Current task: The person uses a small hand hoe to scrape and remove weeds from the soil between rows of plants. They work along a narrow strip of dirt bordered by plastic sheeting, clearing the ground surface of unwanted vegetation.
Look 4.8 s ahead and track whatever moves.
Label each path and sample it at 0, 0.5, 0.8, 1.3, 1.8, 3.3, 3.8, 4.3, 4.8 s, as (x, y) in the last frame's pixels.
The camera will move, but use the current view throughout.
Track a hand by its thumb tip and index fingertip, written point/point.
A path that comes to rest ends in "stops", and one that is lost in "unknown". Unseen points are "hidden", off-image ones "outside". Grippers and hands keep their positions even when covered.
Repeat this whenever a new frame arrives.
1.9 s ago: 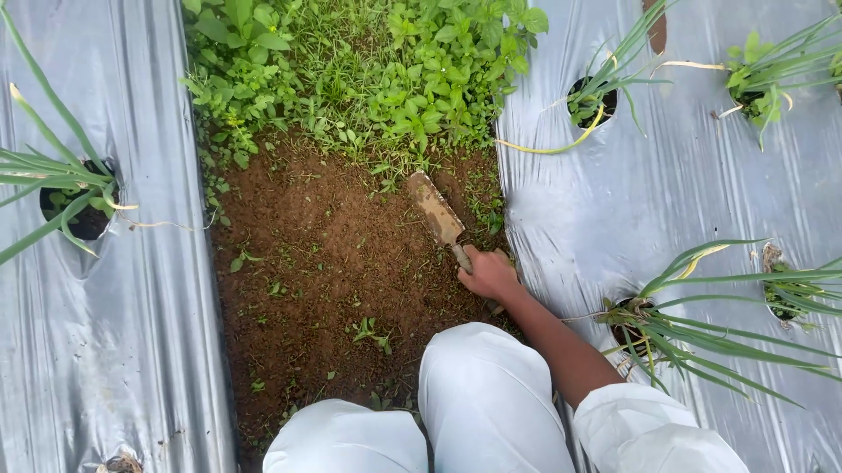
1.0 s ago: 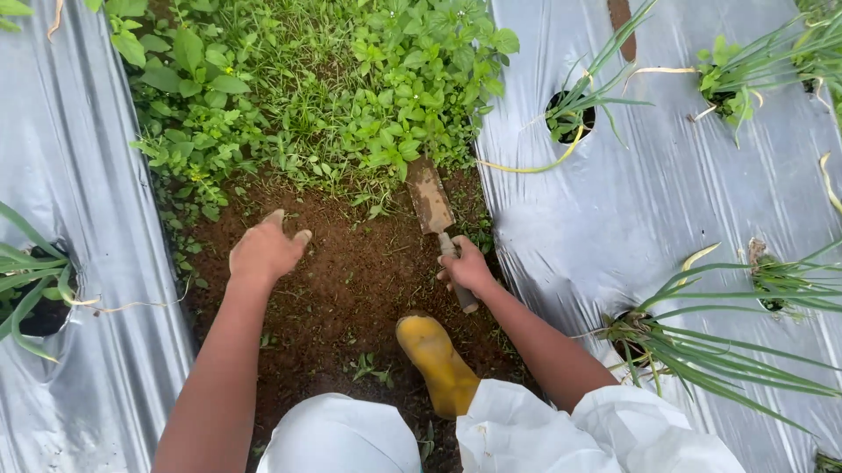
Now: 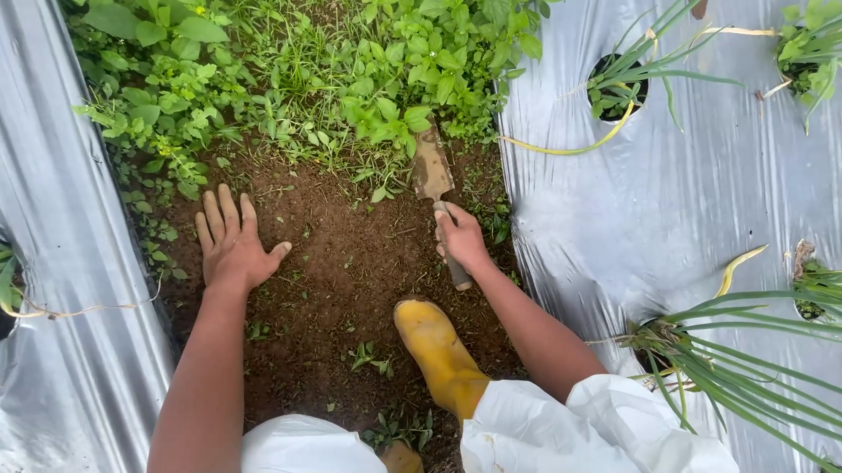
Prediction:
small hand hoe with flat metal blade: (435, 183) (428, 182) (429, 175) (413, 190) (427, 179) (505, 141) (514, 141) (492, 149) (489, 143)
right hand: (438, 213)/(443, 205) (433, 213)/(434, 205) (437, 209)/(441, 201) (423, 220)/(428, 211) (440, 208)/(446, 200) (478, 198)/(497, 184) (489, 193)/(495, 191) (474, 188)/(488, 179) (471, 181)/(485, 172)

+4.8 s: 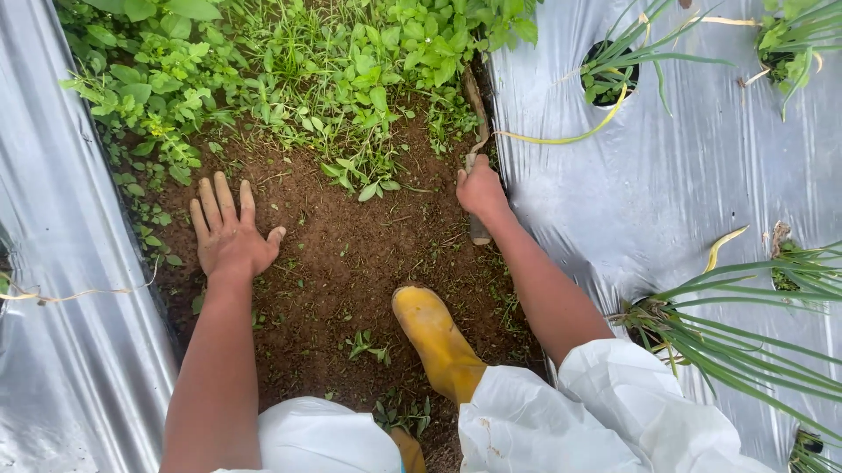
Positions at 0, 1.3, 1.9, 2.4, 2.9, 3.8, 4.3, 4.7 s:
small hand hoe with flat metal blade: (482, 134) (499, 118) (477, 130) (473, 128) (459, 148) (418, 171) (410, 177) (408, 171)
left hand: (281, 228)/(244, 183) (318, 223)/(276, 187) (309, 243)/(276, 195) (308, 245)/(277, 207) (309, 247)/(278, 208) (304, 266)/(277, 222) stops
right hand: (465, 171)/(478, 163) (477, 161)/(480, 157) (466, 162)/(476, 158) (460, 161)/(466, 154) (447, 179)/(435, 190) (426, 191)/(415, 208) (418, 196)/(409, 212) (411, 193)/(403, 209)

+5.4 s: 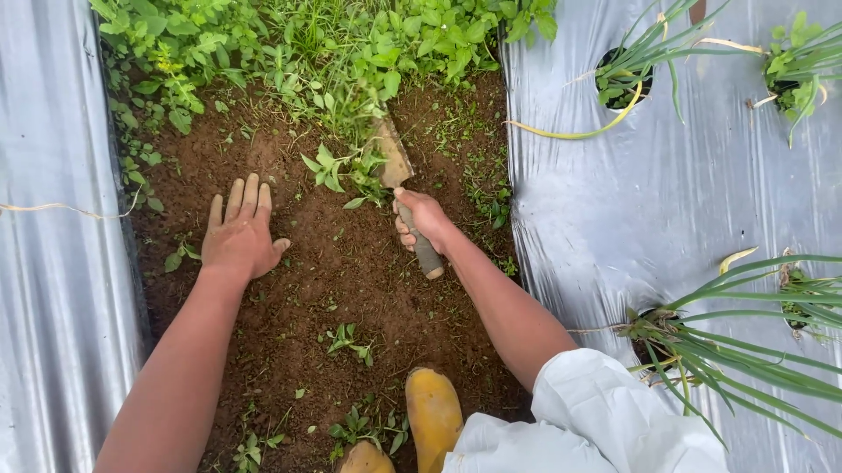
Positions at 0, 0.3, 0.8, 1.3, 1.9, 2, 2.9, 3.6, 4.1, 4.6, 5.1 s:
small hand hoe with flat metal blade: (395, 168) (390, 171) (408, 152) (463, 140) (464, 134) (455, 135) (442, 129) (429, 131) (434, 130) (437, 132) (452, 126)
left hand: (287, 238)/(265, 187) (283, 242)/(261, 188) (280, 244)/(259, 188) (278, 246)/(256, 191) (278, 247)/(257, 191) (278, 246)/(257, 191) (283, 243)/(257, 193) (302, 208)/(277, 164) (215, 243)/(188, 189) (170, 238)/(150, 186) (187, 81)/(149, 51)
right hand: (405, 185)/(394, 203) (396, 189)/(386, 207) (415, 174)/(401, 190) (447, 165)/(429, 176) (447, 158)/(436, 168) (446, 160)/(439, 167) (439, 149)/(427, 163) (428, 155)/(416, 172) (434, 164)/(421, 179) (434, 159)/(428, 175) (452, 147)/(449, 163)

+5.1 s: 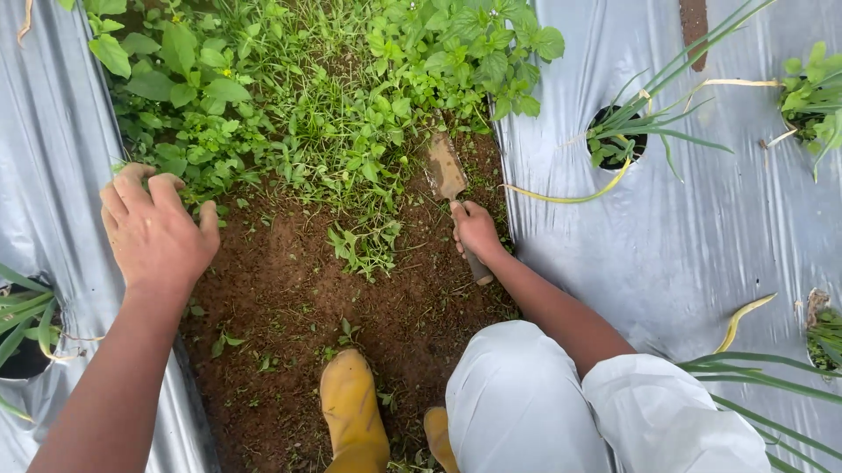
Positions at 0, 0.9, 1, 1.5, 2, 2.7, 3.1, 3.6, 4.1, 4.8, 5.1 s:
small hand hoe with flat metal blade: (450, 181) (442, 181) (441, 181) (442, 181) (435, 181) (441, 178) (441, 177) (455, 159) (451, 164) (450, 161) (432, 166)
left hand: (206, 203)/(173, 191) (224, 243)/(189, 205) (226, 244)/(192, 204) (228, 241)/(197, 205) (231, 240)/(199, 203) (215, 244)/(183, 213) (198, 165)/(158, 131) (237, 160)/(191, 135) (247, 187)/(228, 162) (211, 191)/(219, 183) (211, 193)/(214, 186)
right hand: (451, 203)/(451, 216) (444, 207)/(439, 220) (444, 207)/(439, 220) (446, 207)/(443, 216) (440, 204)/(443, 200) (443, 201)/(440, 212) (438, 200)/(439, 214) (462, 182)/(471, 182) (442, 191)/(456, 188) (437, 188)/(447, 189) (427, 193)/(429, 195)

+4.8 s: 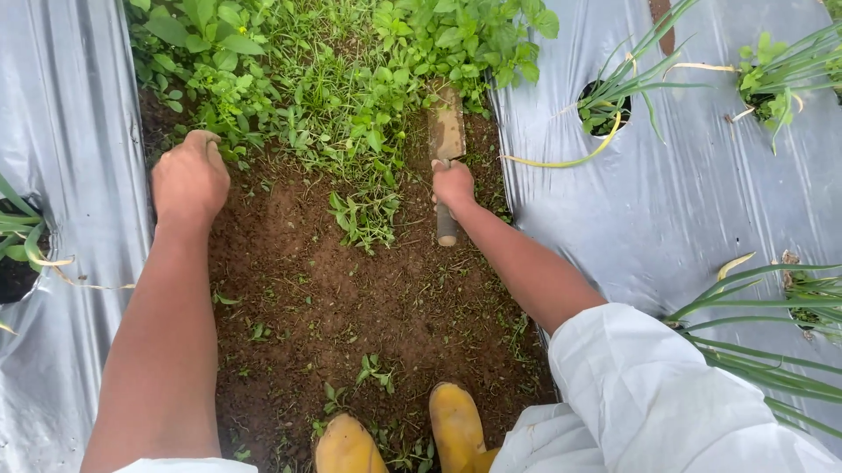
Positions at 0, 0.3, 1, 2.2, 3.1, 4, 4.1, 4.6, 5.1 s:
small hand hoe with flat metal blade: (447, 143) (431, 144) (430, 147) (425, 152) (430, 144) (440, 145) (428, 152) (441, 146) (440, 146)
left hand: (213, 147)/(220, 144) (214, 147)/(216, 145) (227, 160)/(226, 149) (226, 159)/(224, 147) (235, 165)/(216, 126) (231, 158)/(202, 115) stops

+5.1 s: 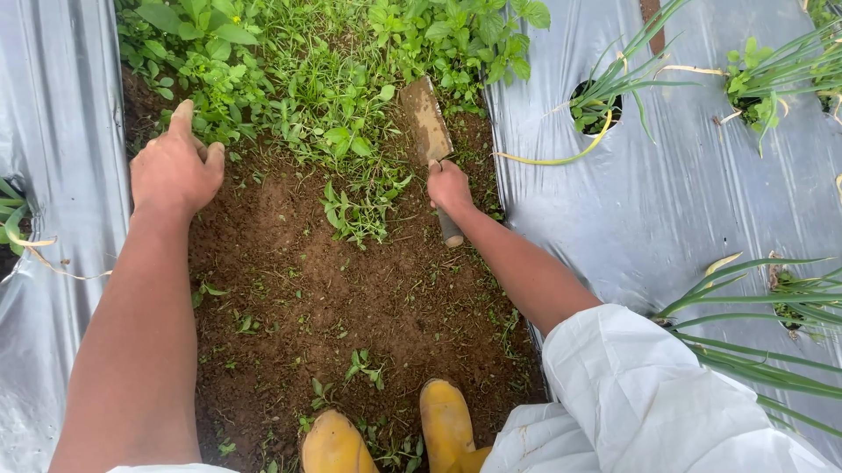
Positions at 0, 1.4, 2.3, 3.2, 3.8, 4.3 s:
small hand hoe with flat metal blade: (433, 142) (425, 156) (431, 148) (406, 161) (397, 176) (419, 158)
right hand: (433, 165)/(440, 164) (430, 173)/(427, 183) (433, 173)/(435, 179) (419, 195)/(421, 200) (419, 212)/(419, 216) (419, 198)/(419, 202)

